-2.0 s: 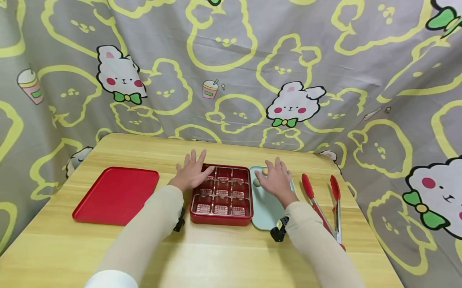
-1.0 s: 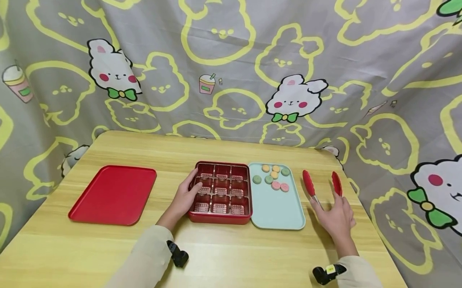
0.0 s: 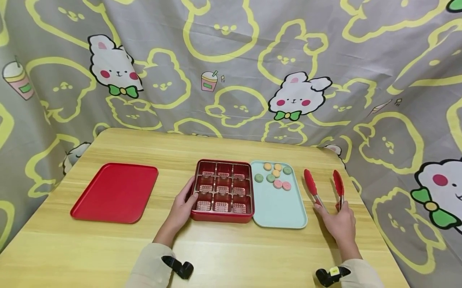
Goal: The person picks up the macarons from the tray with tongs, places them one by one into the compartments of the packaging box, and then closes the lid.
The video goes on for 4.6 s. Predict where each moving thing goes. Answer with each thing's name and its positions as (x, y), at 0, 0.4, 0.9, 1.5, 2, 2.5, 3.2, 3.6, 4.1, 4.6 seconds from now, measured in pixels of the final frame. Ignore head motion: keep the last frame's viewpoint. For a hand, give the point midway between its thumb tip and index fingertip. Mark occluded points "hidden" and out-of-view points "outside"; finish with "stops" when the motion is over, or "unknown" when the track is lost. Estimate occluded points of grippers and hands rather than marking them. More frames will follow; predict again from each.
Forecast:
red-tipped metal tongs: (329, 204) (329, 205) (327, 204) (317, 210) (314, 208) (314, 207) (308, 206) (289, 209) (278, 220) (279, 219)
pink macaron: (287, 186) (287, 186) (287, 186) (287, 186) (287, 186) (286, 185) (277, 182) (255, 187) (239, 203) (241, 210)
right hand: (332, 205) (331, 208) (327, 207) (317, 210) (314, 208) (314, 209) (310, 209) (292, 213) (279, 223) (281, 223)

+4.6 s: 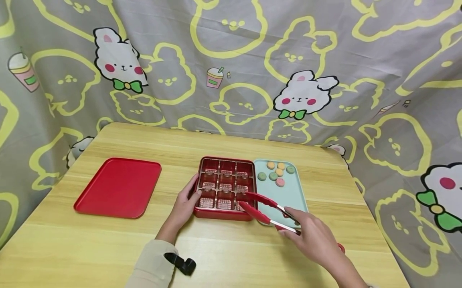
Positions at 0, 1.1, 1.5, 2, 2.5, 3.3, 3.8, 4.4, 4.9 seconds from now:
red-tipped metal tongs: (282, 218) (300, 207) (305, 206) (305, 205) (303, 204) (297, 204) (288, 204) (264, 216) (264, 217)
pink macaron: (280, 182) (280, 182) (280, 182) (280, 181) (279, 181) (270, 181) (257, 181) (229, 200) (225, 205)
right hand: (284, 222) (303, 211) (309, 210) (309, 208) (308, 209) (302, 208) (292, 209) (269, 222) (268, 222)

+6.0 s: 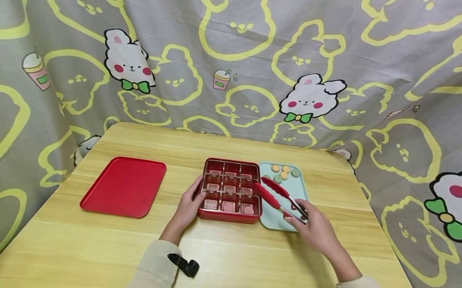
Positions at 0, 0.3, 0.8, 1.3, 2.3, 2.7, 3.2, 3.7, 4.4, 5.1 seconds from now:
red-tipped metal tongs: (289, 206) (293, 205) (293, 204) (292, 202) (295, 201) (294, 201) (285, 204) (283, 206) (288, 204) (301, 202)
green macaron: (266, 178) (266, 178) (266, 178) (266, 178) (269, 177) (266, 176) (256, 180) (252, 184) (246, 191) (246, 191)
right hand: (291, 211) (295, 208) (296, 206) (294, 205) (297, 205) (297, 206) (289, 208) (287, 211) (290, 207) (304, 205)

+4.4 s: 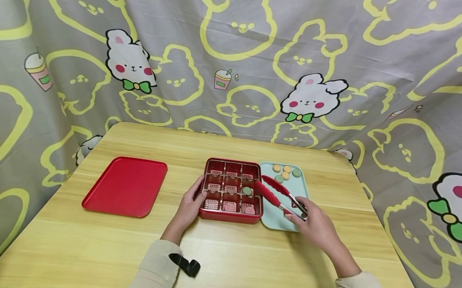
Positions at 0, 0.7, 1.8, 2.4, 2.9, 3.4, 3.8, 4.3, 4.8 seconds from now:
red-tipped metal tongs: (289, 204) (302, 202) (298, 199) (299, 199) (291, 194) (279, 196) (267, 199) (266, 201) (274, 199)
green macaron: (279, 178) (279, 178) (278, 178) (277, 177) (267, 172) (252, 176) (240, 180) (232, 191) (232, 191)
right hand: (291, 208) (306, 205) (302, 204) (303, 202) (294, 199) (283, 200) (271, 203) (269, 206) (277, 204)

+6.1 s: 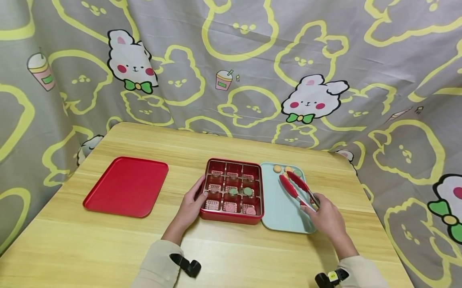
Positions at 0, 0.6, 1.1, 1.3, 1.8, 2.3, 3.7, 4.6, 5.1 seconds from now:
red-tipped metal tongs: (306, 198) (307, 197) (308, 197) (306, 196) (293, 193) (281, 192) (298, 190) (296, 187) (293, 185)
orange macaron: (285, 175) (287, 175) (287, 175) (285, 173) (270, 170) (255, 172) (246, 176) stops
right hand: (309, 202) (311, 201) (310, 201) (309, 200) (297, 196) (285, 196) (302, 194) (300, 191) (296, 188)

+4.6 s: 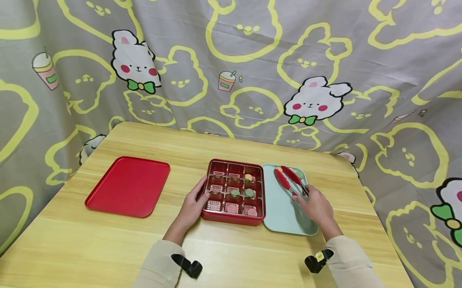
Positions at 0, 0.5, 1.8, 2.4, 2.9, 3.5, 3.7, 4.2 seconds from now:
red-tipped metal tongs: (298, 189) (295, 187) (269, 189) (269, 190) (276, 188) (302, 186) (307, 186) (310, 185)
orange macaron: (279, 170) (273, 165) (241, 171) (233, 175) stops
right hand: (302, 193) (298, 189) (272, 193) (271, 194) (280, 191) (306, 188) (311, 189) (312, 190)

